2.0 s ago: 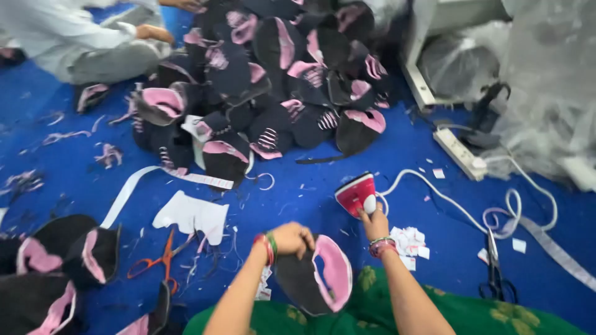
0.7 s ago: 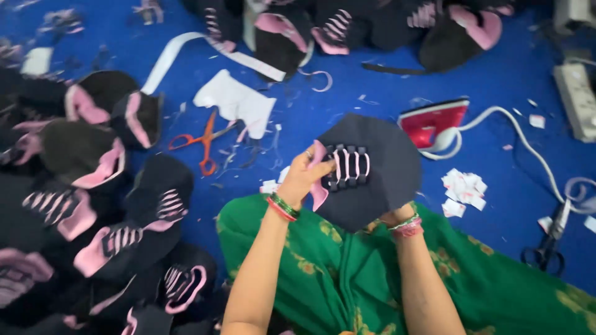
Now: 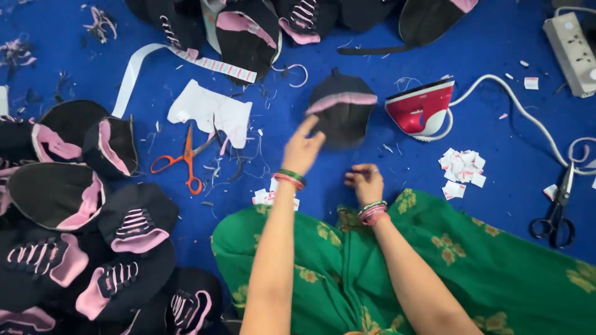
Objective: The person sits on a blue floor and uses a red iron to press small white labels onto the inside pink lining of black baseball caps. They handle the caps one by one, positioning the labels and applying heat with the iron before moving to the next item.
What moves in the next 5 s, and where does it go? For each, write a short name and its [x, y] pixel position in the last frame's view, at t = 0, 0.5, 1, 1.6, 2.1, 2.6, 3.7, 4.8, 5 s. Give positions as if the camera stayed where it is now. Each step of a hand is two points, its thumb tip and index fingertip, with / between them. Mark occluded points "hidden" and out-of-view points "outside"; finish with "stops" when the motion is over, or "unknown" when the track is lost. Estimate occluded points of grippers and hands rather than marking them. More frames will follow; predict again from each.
black cap-like piece with pink lining: [342, 110] [330, 90] [330, 145] [329, 156] [329, 151] [329, 150] [327, 143] [333, 144] [332, 147]
small white label: hidden hidden hidden hidden [320, 165] [328, 140] [324, 136] [330, 134] [329, 135]
left hand: [322, 136]/[315, 120] [320, 117]/[321, 90] [322, 182]/[328, 179] [289, 183]/[279, 179] [317, 159]/[322, 159] [328, 136]/[331, 134] [318, 153]/[323, 136] [323, 154]/[324, 136] [324, 155]/[324, 138]
right hand: [355, 174]/[354, 170] [362, 174]/[356, 172] [337, 160]/[333, 144] [329, 165]/[330, 146] [336, 167]/[332, 147] [331, 166]/[331, 148] [331, 160]/[328, 138] [394, 146]/[411, 141] [404, 131]/[425, 124]

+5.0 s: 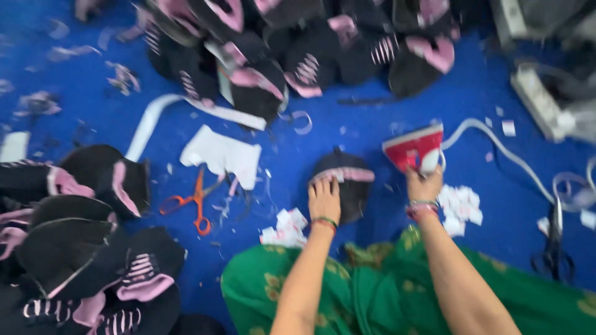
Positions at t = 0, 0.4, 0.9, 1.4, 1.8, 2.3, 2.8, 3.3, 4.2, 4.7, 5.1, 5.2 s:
red and white iron: [414, 151] [416, 183] [369, 191] [367, 190] [374, 192] [367, 191] [374, 195] [378, 192] [418, 140] [422, 152] stops
small white label: [339, 175] [339, 175] [339, 175] [339, 175] [339, 175] [339, 175] [339, 175] [339, 175] [345, 170] [347, 176] [344, 188] [346, 182]
left hand: [334, 192]/[332, 176] [334, 190]/[333, 176] [336, 194]/[336, 175] [335, 193]/[334, 174] [331, 189]/[329, 172] [338, 198]/[324, 170] [336, 196]/[322, 172] [335, 196]/[323, 173] [342, 171]/[340, 165] [344, 177]/[341, 174] [340, 186]/[339, 186] [342, 178]/[342, 178]
right hand: [409, 168]/[429, 161] [407, 169]/[423, 157] [354, 184]/[370, 173] [355, 186]/[372, 173] [360, 186]/[374, 168] [355, 190]/[365, 172] [361, 194]/[372, 173] [370, 194]/[376, 173] [420, 155]/[426, 146] [393, 195]/[392, 183] [361, 198]/[352, 177] [361, 200]/[351, 174]

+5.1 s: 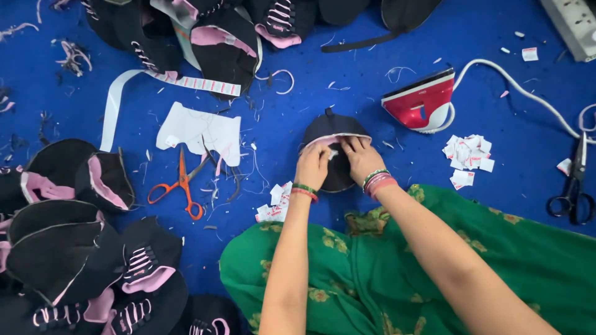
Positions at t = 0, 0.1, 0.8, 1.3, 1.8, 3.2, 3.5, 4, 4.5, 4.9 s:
small white label: [332, 154] [334, 146] [335, 137] [336, 137] [334, 140] hidden [334, 141] [334, 132] stops
left hand: [329, 150]/[327, 150] [331, 141]/[331, 141] [333, 130]/[328, 132] [334, 133]/[331, 131] [326, 149]/[330, 134] [331, 159]/[331, 158] [328, 139]/[329, 134] [330, 133]/[330, 131] [330, 152]/[331, 134] [331, 151]/[330, 132]
right hand: [354, 160]/[342, 138] [354, 162]/[341, 135] [352, 159]/[344, 133] [349, 160]/[339, 137] [348, 159]/[338, 136] [347, 161]/[344, 135] [351, 160]/[339, 137] [350, 158]/[338, 134] [348, 158]/[338, 137] [348, 150]/[336, 129]

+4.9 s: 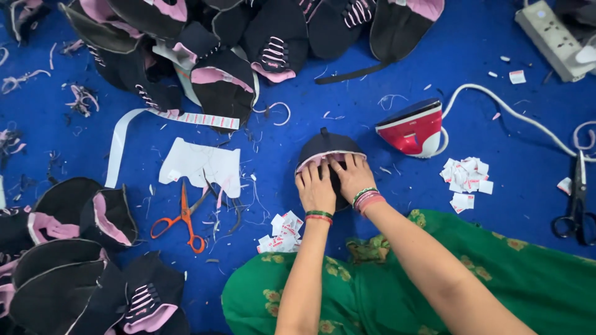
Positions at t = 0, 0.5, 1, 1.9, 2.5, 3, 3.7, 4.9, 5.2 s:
red and white iron: [413, 130] [413, 130] [407, 155] [370, 180] [354, 176] [355, 182] [360, 187] [348, 192] [346, 181]
left hand: [326, 177]/[324, 159] [328, 179]/[325, 159] [330, 179]/[325, 158] [320, 180]/[319, 166] [328, 185]/[311, 160] [325, 187]/[311, 161] [315, 187]/[307, 159] [319, 178]/[308, 162] [318, 179]/[309, 163]
right hand: [343, 175]/[330, 156] [405, 178]/[422, 168] [399, 144]/[422, 127] [348, 169]/[362, 147] [334, 172]/[338, 148] [342, 177]/[348, 158] [341, 175]/[345, 155] [330, 170]/[347, 152] [335, 172]/[345, 154]

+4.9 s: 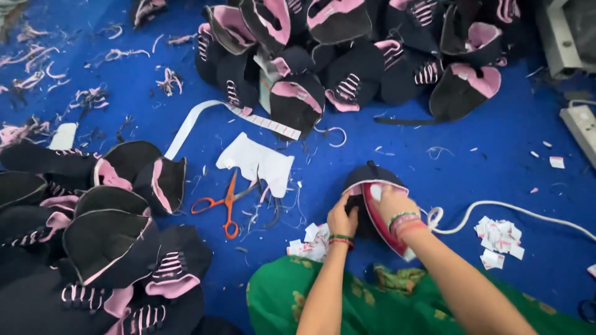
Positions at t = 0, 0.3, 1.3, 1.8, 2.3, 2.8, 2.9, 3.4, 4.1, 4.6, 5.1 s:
red and white iron: [386, 218] [385, 207] [399, 212] [460, 154] [462, 176] [458, 172] stops
black cap-like piece with pink lining: [372, 199] [370, 196] [369, 202] [360, 201] hidden hidden hidden hidden hidden hidden hidden
black cap-like piece with pink lining: [179, 263] [179, 263] [179, 263] [179, 263] [179, 263] [176, 245] [220, 217] [396, 198] [389, 202] stops
left hand: [356, 205]/[349, 189] [354, 206]/[350, 190] [354, 211]/[363, 189] [361, 155]/[363, 161] [277, 191]/[255, 164] [189, 245]/[169, 244] [221, 223]/[203, 218] [382, 188]/[379, 164] [363, 206]/[370, 192] [319, 228]/[319, 220] [327, 221]/[328, 220]
right hand: [371, 197]/[388, 187] [374, 201]/[385, 189] [389, 196]/[397, 192] [454, 166]/[471, 156] [442, 190]/[460, 182] [445, 193]/[458, 191] [414, 209]/[417, 200] [416, 214]/[419, 201] [394, 233]/[404, 221] [378, 224]/[379, 193] [391, 222]/[383, 196]

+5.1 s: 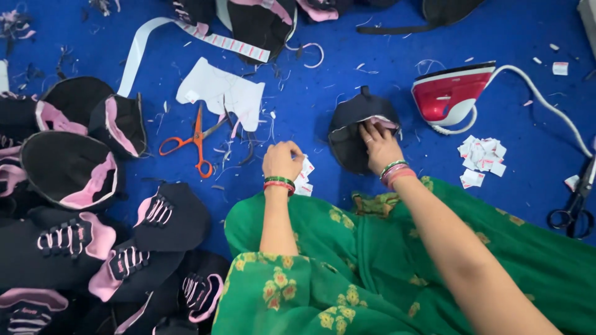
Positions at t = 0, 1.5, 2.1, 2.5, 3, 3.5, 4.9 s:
red and white iron: [451, 96] [451, 96] [451, 96] [451, 96] [446, 104] [407, 166] [382, 144]
small white label: [300, 156] [359, 117] [354, 119] [357, 119] [361, 119] [363, 118] hidden
left hand: [298, 156]/[299, 156] [356, 110]/[361, 108] [351, 138]/[354, 120] [350, 138]/[353, 119] [352, 135]/[355, 118] [352, 135]/[356, 119] [348, 142]/[343, 118]
right hand: [369, 152]/[361, 124] [363, 154]/[365, 120] [366, 152]/[361, 119] [365, 154]/[360, 118] [430, 128]/[459, 123] [397, 148]/[419, 127] [366, 132]/[374, 110]

